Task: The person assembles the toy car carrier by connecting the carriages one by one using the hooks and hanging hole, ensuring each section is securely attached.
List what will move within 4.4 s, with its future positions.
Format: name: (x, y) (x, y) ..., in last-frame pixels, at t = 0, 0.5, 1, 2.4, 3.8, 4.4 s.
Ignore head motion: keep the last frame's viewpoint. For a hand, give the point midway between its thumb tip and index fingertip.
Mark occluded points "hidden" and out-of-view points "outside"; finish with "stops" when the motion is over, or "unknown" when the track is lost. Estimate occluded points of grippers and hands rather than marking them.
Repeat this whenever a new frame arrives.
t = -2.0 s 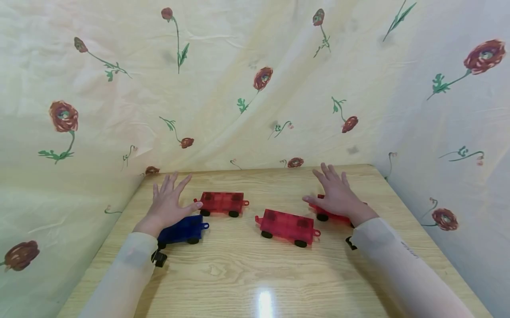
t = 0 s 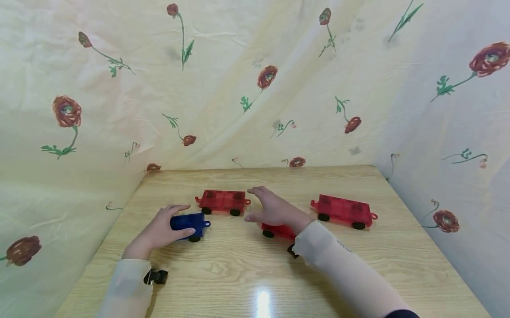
blue toy carriage: (182, 229) (182, 229) (181, 227) (178, 227) (174, 220) (177, 222)
red toy carriage: (223, 201) (223, 201) (223, 201) (230, 208) (229, 212) (229, 213)
right hand: (254, 204) (246, 206) (245, 212) (257, 206) (254, 213) (253, 213)

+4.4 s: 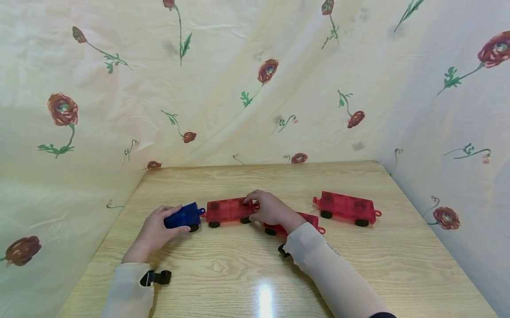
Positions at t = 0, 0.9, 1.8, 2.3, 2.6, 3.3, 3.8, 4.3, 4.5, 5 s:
blue toy carriage: (177, 220) (169, 221) (168, 222) (168, 222) (168, 222) (165, 225) (165, 226) (166, 227) (167, 227) (170, 227)
red toy carriage: (229, 211) (225, 215) (224, 215) (224, 215) (224, 215) (223, 223) (224, 225) (223, 223) (224, 223) (228, 225)
left hand: (193, 216) (186, 219) (199, 211) (221, 210) (235, 214) (239, 227) (240, 228) (240, 226) (241, 226) (244, 229)
right hand: (254, 211) (249, 217) (269, 212) (286, 215) (295, 220) (303, 228) (302, 229) stops

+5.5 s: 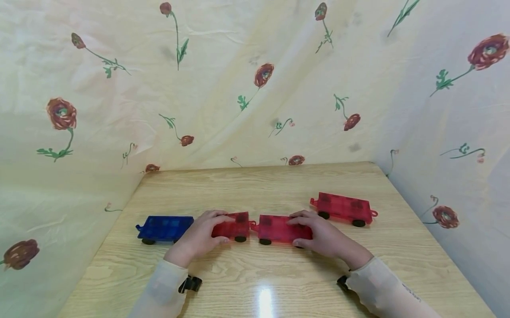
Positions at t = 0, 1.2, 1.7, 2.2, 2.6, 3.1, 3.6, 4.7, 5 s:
blue toy carriage: (167, 229) (157, 228) stops
red toy carriage: (225, 226) (215, 225) stops
red toy carriage: (284, 230) (275, 226) stops
left hand: (241, 231) (231, 230) (230, 229) (243, 223) (267, 224) (282, 233) (279, 233) (285, 229) (287, 227)
right hand: (298, 234) (300, 231) (299, 231) (310, 222) (325, 215) (337, 210) (338, 212) (336, 219) (336, 221)

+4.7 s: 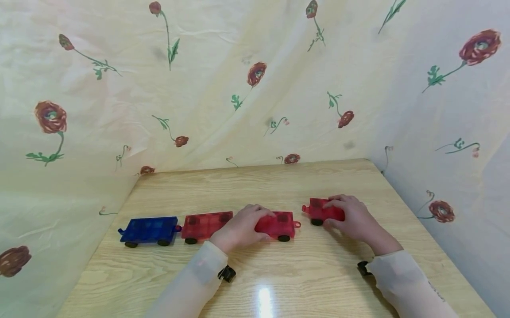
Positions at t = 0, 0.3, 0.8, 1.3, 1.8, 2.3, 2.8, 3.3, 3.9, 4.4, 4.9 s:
red toy carriage: (208, 226) (209, 225) (211, 225) (214, 224) (217, 223) (215, 223) (216, 221) (216, 221) (216, 221) (218, 221) (221, 222)
red toy carriage: (268, 225) (269, 224) (271, 219) (273, 217) (275, 216) (274, 216) (273, 215) (273, 215) (273, 214) (276, 214) (279, 215)
left hand: (281, 228) (283, 226) (284, 221) (287, 219) stops

